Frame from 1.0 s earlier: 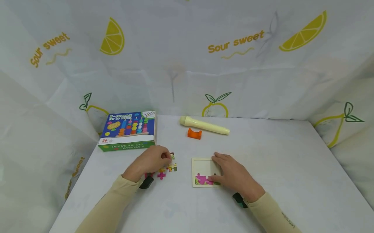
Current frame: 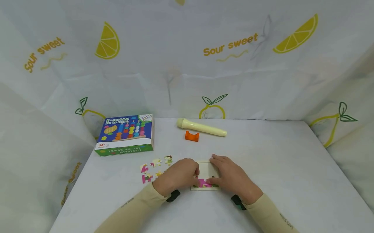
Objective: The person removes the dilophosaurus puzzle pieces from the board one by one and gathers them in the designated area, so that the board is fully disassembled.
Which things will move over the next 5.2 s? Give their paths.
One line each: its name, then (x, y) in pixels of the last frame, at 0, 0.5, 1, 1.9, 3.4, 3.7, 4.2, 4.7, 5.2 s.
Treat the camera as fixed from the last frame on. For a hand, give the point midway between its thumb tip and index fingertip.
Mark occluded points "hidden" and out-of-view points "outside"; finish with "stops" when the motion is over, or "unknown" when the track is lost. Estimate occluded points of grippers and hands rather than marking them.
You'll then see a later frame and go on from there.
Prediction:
pink and green corner puzzle piece: (200, 183) (200, 183) (200, 182) (196, 180) (144, 193) stops
left hand: (203, 182) (202, 184) (203, 184) (200, 176) (149, 188) (149, 187) (178, 179) (207, 185) (209, 187)

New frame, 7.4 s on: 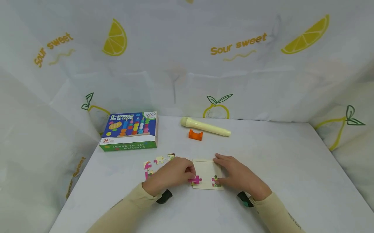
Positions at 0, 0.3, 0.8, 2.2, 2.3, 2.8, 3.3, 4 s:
mostly pink edge puzzle piece: (196, 181) (171, 181) (162, 186) stops
left hand: (198, 178) (175, 179) (165, 184) (217, 179) (220, 181) (221, 184) (222, 182) (221, 176)

